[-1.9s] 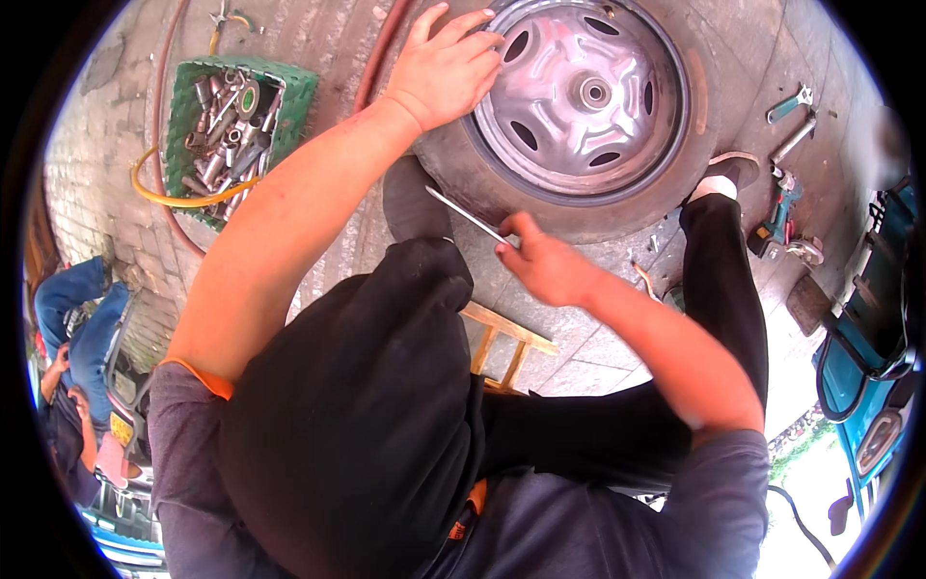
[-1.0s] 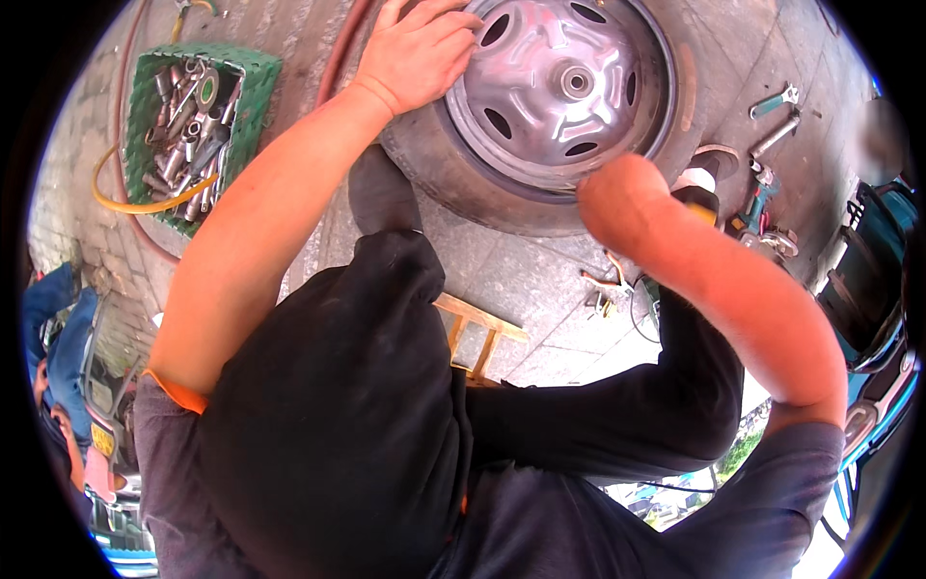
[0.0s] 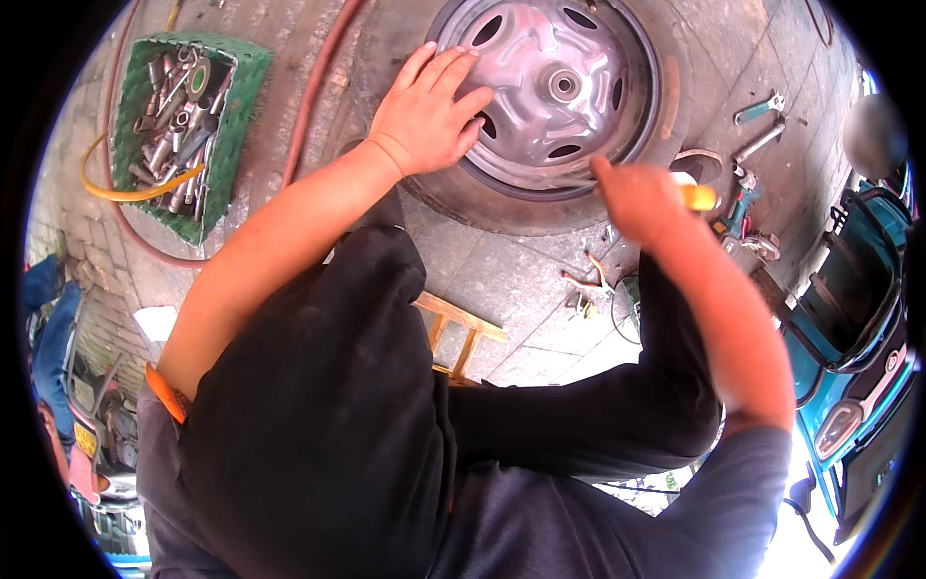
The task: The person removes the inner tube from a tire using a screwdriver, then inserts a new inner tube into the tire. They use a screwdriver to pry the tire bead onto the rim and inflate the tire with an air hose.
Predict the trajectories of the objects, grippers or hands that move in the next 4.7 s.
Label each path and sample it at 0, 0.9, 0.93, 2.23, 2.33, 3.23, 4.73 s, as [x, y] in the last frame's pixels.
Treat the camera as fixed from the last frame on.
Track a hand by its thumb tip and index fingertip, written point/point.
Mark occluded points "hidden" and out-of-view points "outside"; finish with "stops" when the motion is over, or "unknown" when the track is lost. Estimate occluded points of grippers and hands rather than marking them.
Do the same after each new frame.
yellow-handled screwdriver: [629, 190] [643, 168] [644, 173] [510, 263] [519, 264] [406, 149] [516, 192]
tire on silver steel rim: [538, 90] [538, 90] [538, 90] [539, 98] [547, 99] [533, 110] [526, 104]
left hand: [477, 119]/[486, 93] [476, 119]/[489, 94] [475, 119]/[488, 95] outside outside outside [460, 17]/outside
right hand: [608, 191]/[602, 180] [614, 192]/[614, 186] [613, 197]/[614, 193] [500, 241]/[503, 231] [505, 241]/[509, 235] [417, 87]/[403, 97] [449, 153]/[440, 166]

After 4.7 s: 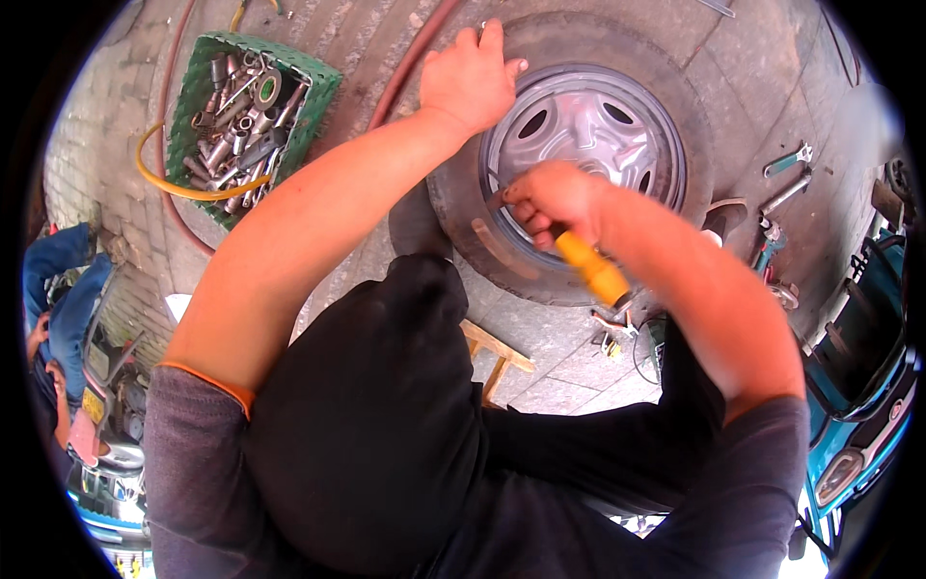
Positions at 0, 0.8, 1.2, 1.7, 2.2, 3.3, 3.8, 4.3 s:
yellow-handled screwdriver: [561, 239] [573, 220] [551, 240] [516, 310] [551, 269] [653, 238] [739, 291] [701, 253]
left hand: [520, 66]/[492, 26] [520, 67]/[494, 24] [521, 67]/[493, 21] [529, 69]/[502, 26] [506, 89]/[470, 41] [484, 97]/[424, 69] [504, 76]/[462, 53] [485, 85]/[432, 68]
right hand: [505, 197]/[495, 208] [565, 218]/[565, 214] [571, 249]/[563, 243] [499, 263]/[493, 267] [546, 274]/[553, 266] [635, 226]/[630, 201] [741, 303]/[740, 286] [712, 271]/[705, 253]

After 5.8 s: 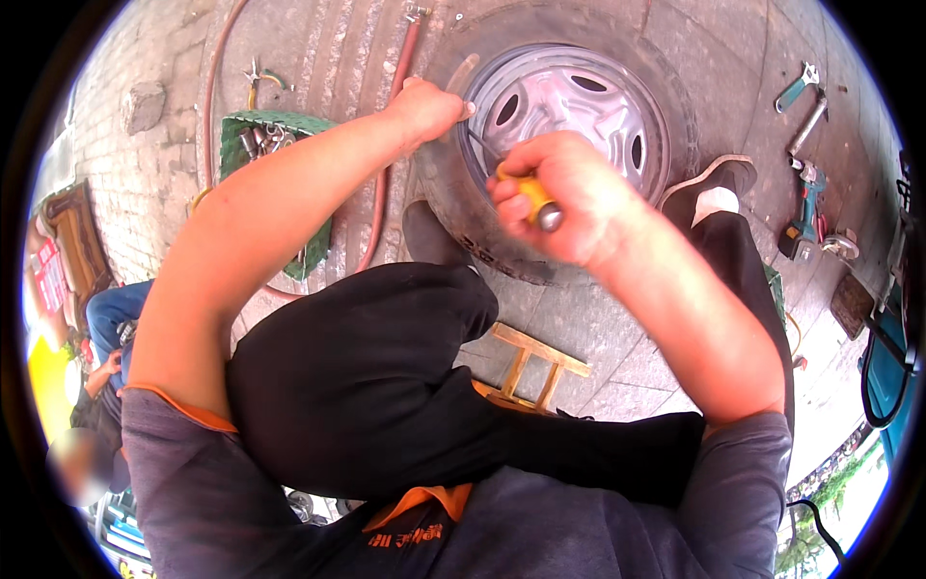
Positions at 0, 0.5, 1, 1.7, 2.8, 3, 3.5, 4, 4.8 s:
yellow-handled screwdriver: [509, 177] [441, 220] [575, 176] [522, 225] [496, 274] [562, 235] [598, 208] [576, 238] [536, 310]
left hand: [468, 108]/[435, 118] [476, 116]/[417, 96] [471, 113]/[416, 96] [473, 115]/[420, 98] [460, 105]/[418, 88] [463, 105]/[420, 85] [461, 106]/[416, 87] [465, 109]/[419, 89] [469, 103]/[425, 82]
right hand: [507, 164]/[505, 166] [409, 234]/[428, 215] [588, 180]/[571, 176] [507, 220]/[497, 215] [481, 304]/[497, 270] [568, 254]/[560, 227] [612, 211]/[605, 205] [576, 249]/[565, 234] [522, 339]/[524, 333]

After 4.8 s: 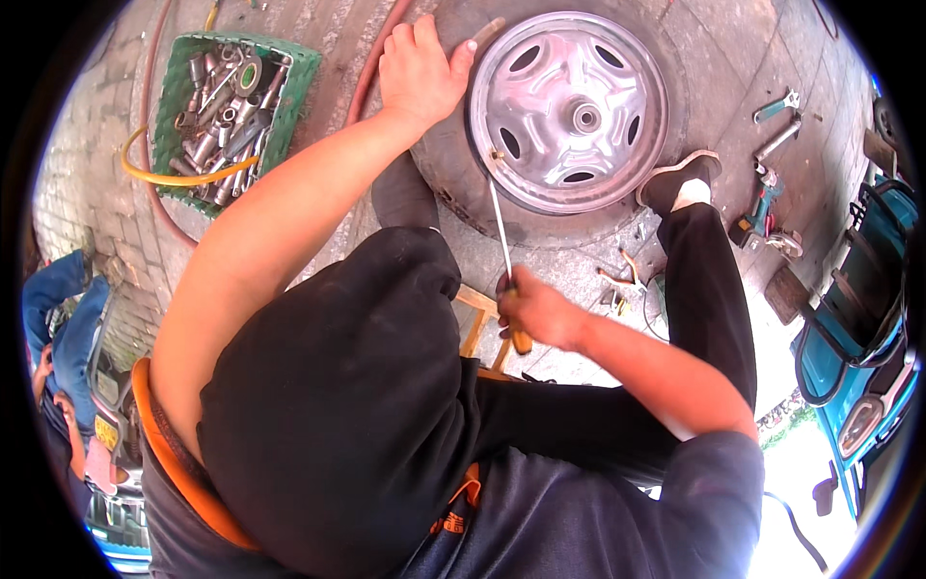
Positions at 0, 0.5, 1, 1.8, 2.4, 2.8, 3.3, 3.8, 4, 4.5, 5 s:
yellow-handled screwdriver: [509, 272] [528, 246] stops
red air hose: [370, 65] [370, 65] [370, 65] [377, 91] [219, 373] [230, 363] [477, 324] [471, 286] [480, 279] [443, 289] [443, 289]
orange-handled pliers: [628, 276] [628, 276] [628, 276] [628, 276] [628, 276] [628, 276] [628, 276] [615, 265] [625, 252] [477, 316] [454, 288]
left hand: [474, 48]/[426, 17] [430, 84]/[396, 75] [460, 198]/[398, 102] [356, 168]/[353, 164] [335, 345]/[337, 333] [352, 346]/[353, 335] [313, 386]/[316, 378] [337, 350]/[340, 344] [360, 319]/[361, 312] [379, 242]/[380, 237] [385, 214]/[382, 213]
right hand: [500, 303]/[500, 295] [529, 201]/[537, 186] [501, 152]/[510, 148] [517, 168]/[521, 150] [525, 264]/[520, 249] [494, 268]/[489, 256] [619, 240]/[615, 240] [595, 239]/[588, 241] [622, 223]/[611, 229] [466, 211]/[455, 213] [439, 260]/[427, 252]

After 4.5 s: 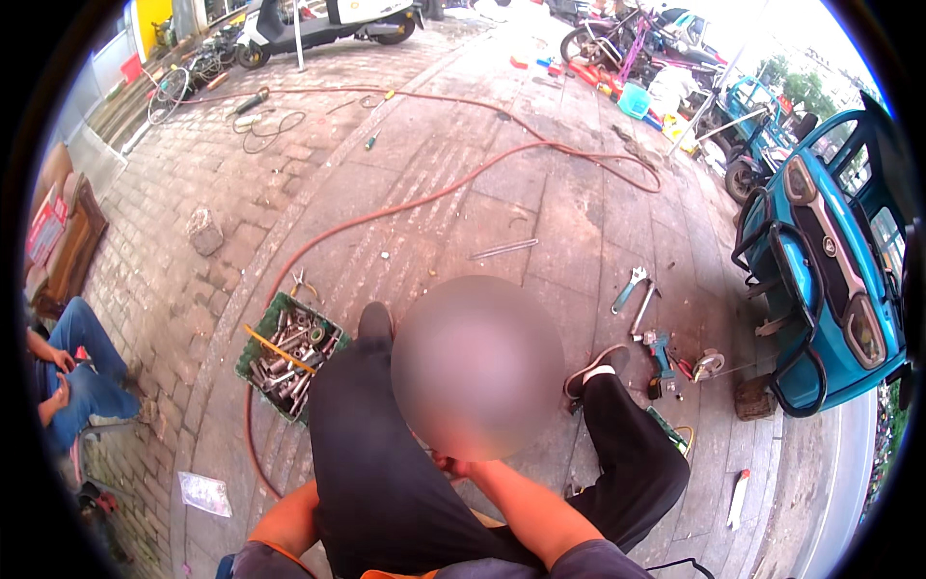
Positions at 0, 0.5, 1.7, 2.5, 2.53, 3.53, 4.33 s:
red air hose: [252, 441] [252, 441] [252, 441] [252, 441] [252, 441] [437, 497] [458, 469]
orange-handled pliers: [441, 459] [426, 446] hidden [454, 416] stops
left hand: [383, 439]/[383, 442] [387, 431]/[385, 434] [459, 376]/[451, 373] [446, 408]/[455, 425] [448, 407]/[458, 425] [456, 400]/[462, 423] [454, 401]/[458, 420]
right hand: [437, 427]/[430, 431] [422, 462]/[415, 461] [436, 424]/[436, 422] [429, 437]/[432, 447] [432, 434]/[435, 443] [488, 467]/[492, 477] [481, 400]/[481, 413]

